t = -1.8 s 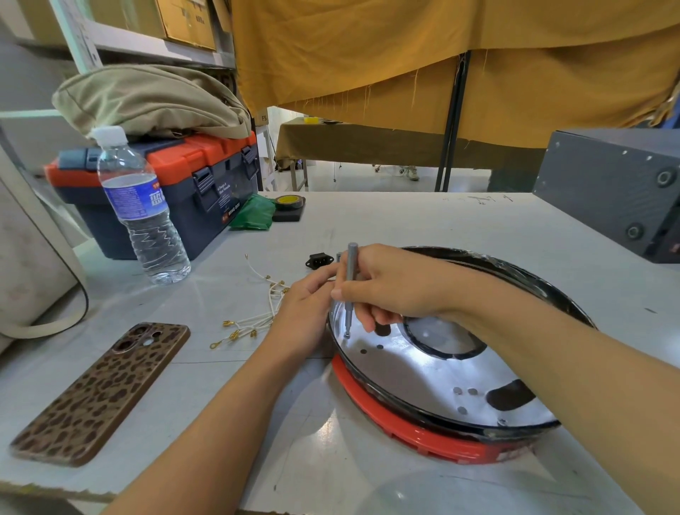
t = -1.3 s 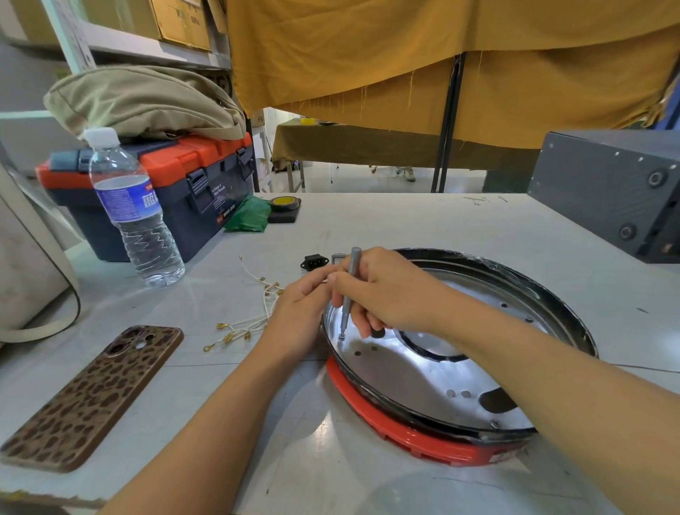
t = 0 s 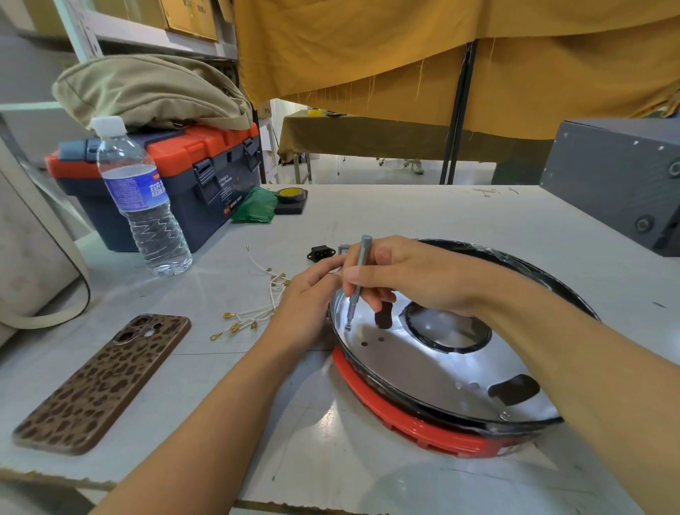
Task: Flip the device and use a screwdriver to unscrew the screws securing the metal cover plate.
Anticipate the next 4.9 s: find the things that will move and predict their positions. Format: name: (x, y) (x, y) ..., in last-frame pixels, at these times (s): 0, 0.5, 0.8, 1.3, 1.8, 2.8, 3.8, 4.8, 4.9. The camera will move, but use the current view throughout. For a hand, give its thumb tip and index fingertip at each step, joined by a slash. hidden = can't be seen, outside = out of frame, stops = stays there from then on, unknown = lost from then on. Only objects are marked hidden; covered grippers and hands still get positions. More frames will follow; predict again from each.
gray precision screwdriver: (357, 279) (353, 280) (361, 280) (364, 283) (361, 276) (371, 281) (359, 279) stops
left hand: (346, 269)/(365, 265) (341, 269)/(367, 273) (348, 265)/(363, 257) (343, 271)/(367, 265) (342, 273)/(357, 256) (341, 274)/(356, 255) (343, 271)/(362, 256) (343, 271)/(363, 280) (345, 271)/(363, 274)
right hand: (343, 268)/(353, 294) (334, 258)/(345, 293) (343, 260)/(349, 297) (334, 258)/(355, 300) (336, 276)/(371, 295) (357, 296)/(356, 303) (342, 278)/(356, 298) (336, 264)/(349, 295) (339, 267)/(355, 297)

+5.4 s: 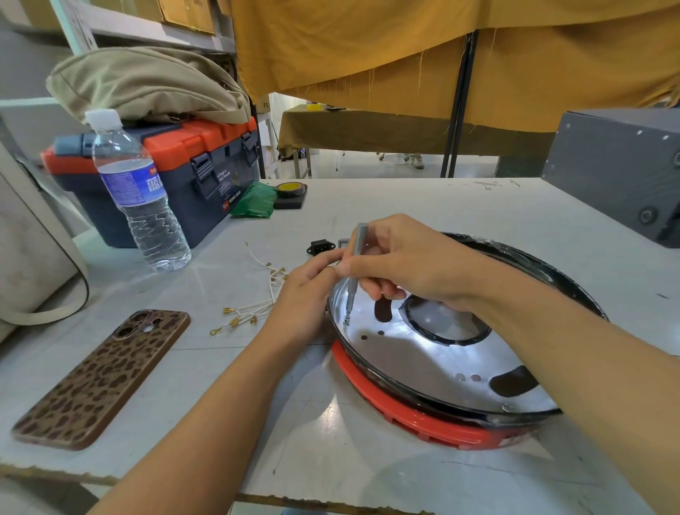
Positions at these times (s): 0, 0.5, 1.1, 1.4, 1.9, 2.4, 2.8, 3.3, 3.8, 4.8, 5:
gray precision screwdriver: (355, 270) (355, 272) (356, 269) (353, 270) (353, 269) (358, 270) (356, 270) (357, 267) (362, 269) (373, 273) (372, 272)
left hand: (345, 260)/(365, 253) (346, 267)/(362, 274) (344, 262)/(363, 253) (342, 262)/(363, 267) (342, 262)/(361, 261) (346, 264)/(363, 251) (342, 270)/(359, 264) (351, 287)/(369, 289) (339, 305)/(358, 315) (348, 314)/(354, 311) (351, 315)/(353, 311)
right hand: (337, 264)/(348, 274) (336, 248)/(342, 282) (335, 265)/(348, 272) (324, 253)/(341, 272) (334, 254)/(342, 271) (341, 265)/(354, 280) (328, 253)/(345, 282) (339, 256)/(345, 282) (349, 266)/(353, 284) (333, 251)/(352, 297) (331, 248)/(351, 298)

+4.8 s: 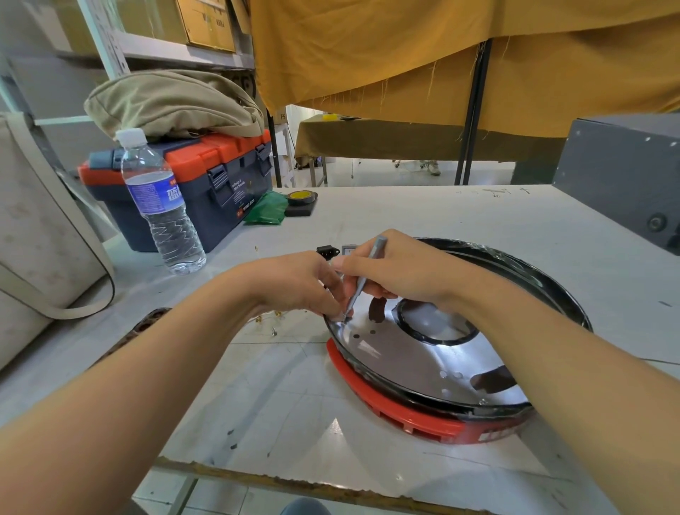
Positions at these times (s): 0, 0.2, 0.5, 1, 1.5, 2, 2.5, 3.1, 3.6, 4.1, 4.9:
gray precision screwdriver: (364, 276) (363, 275) (365, 265) (379, 225) (399, 262) (398, 307) (385, 291) (391, 264) (387, 264) (380, 283) (368, 267)
small silver screw: (343, 320) (343, 319) (343, 316) (320, 256) (299, 320) hidden hidden (278, 331) (278, 331) hidden hidden
left hand: (344, 314)/(350, 312) (346, 315)/(349, 312) (351, 309)/(352, 306) (321, 260)/(322, 262) (293, 314)/(306, 316) (276, 319)/(293, 327) (331, 298)/(325, 307) (328, 294)/(350, 292) (339, 297)/(333, 281) (346, 259)/(342, 262) (348, 273)/(358, 268)
right hand: (328, 255)/(345, 298) (326, 252)/(344, 299) (332, 243)/(351, 288) (361, 179)/(357, 231) (359, 253)/(357, 278) (359, 303)/(359, 326) (363, 287)/(361, 312) (375, 264)/(362, 284) (361, 255)/(359, 290) (359, 293)/(359, 301) (348, 276)/(351, 284)

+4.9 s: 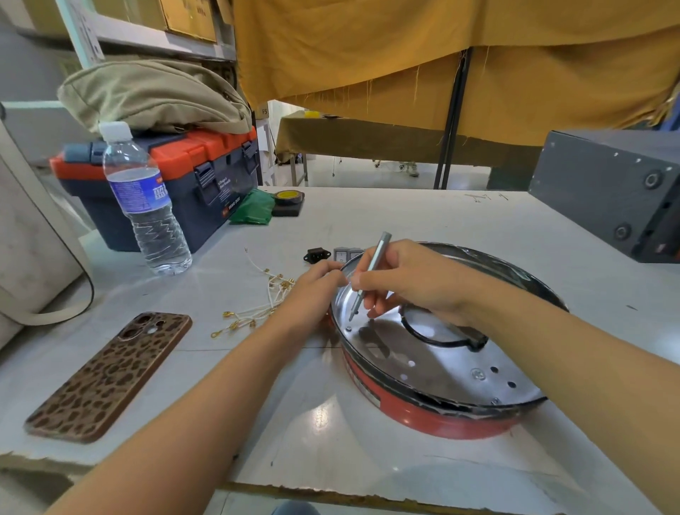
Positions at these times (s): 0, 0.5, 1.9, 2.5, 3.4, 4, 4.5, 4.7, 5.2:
gray precision screwdriver: (369, 274) (367, 281) (354, 281) (358, 284) (354, 283) (362, 283) (365, 282) (364, 282) (356, 282)
left hand: (345, 277)/(353, 273) (349, 278)/(356, 277) (350, 276)/(365, 286) (344, 269)/(355, 283) (353, 265)/(370, 268) (348, 270)/(356, 287) (347, 275)/(354, 285) (350, 267)/(358, 281) (347, 279)/(358, 289)
right hand: (348, 283)/(352, 290) (349, 287)/(354, 295) (336, 267)/(358, 299) (336, 273)/(345, 310) (331, 256)/(368, 290) (343, 266)/(365, 301) (351, 273)/(355, 299) (339, 267)/(350, 302) (341, 268)/(347, 296)

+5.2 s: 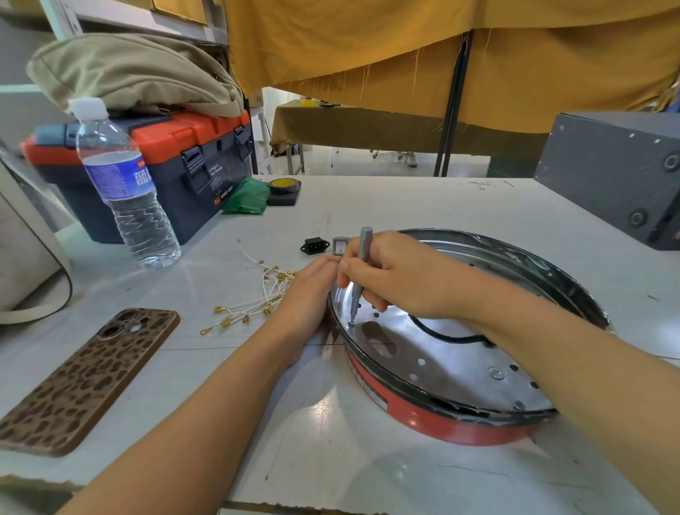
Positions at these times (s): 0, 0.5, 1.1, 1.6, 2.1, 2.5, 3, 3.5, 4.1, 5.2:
left hand: (348, 270)/(360, 281) (352, 265)/(355, 280) (347, 255)/(359, 284) (352, 267)/(364, 273) (353, 262)/(360, 274) (351, 260)/(361, 272) (351, 265)/(360, 274) (347, 258)/(348, 253) (344, 304)/(354, 316) (349, 314)/(357, 315)
right hand: (342, 258)/(348, 289) (344, 267)/(359, 285) (326, 253)/(345, 280) (349, 266)/(354, 279) (339, 262)/(350, 286) (343, 255)/(349, 287) (353, 268)/(346, 280) (338, 256)/(351, 287) (356, 272)/(360, 288) (356, 277)/(358, 282)

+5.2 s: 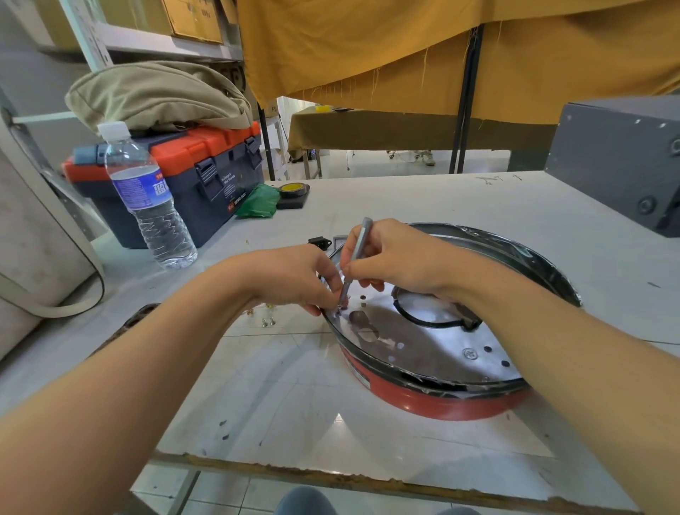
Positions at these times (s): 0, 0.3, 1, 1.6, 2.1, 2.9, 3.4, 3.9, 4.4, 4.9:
gray precision screwdriver: (355, 260) (356, 261) (363, 243) (361, 211) (369, 283) (360, 271) (380, 251) (383, 287) (376, 275) (376, 241)
small silver screw: (340, 309) (342, 309) (343, 306) (309, 258) (290, 315) (283, 318) (279, 319) hidden hidden hidden
left hand: (339, 303)/(346, 304) (341, 304)/(344, 304) (352, 302)/(348, 301) (308, 253)/(307, 252) (284, 306)/(297, 310) (327, 281)/(321, 282) (322, 275)/(344, 270) (337, 259)/(329, 250) (328, 294)/(329, 253) (352, 272)/(370, 252)
right hand: (342, 269)/(343, 273) (343, 270)/(344, 275) (350, 239)/(354, 249) (343, 207)/(343, 225) (350, 284)/(351, 302) (346, 266)/(351, 284) (361, 248)/(357, 275) (359, 293)/(351, 307) (354, 278)/(351, 294) (359, 216)/(354, 259)

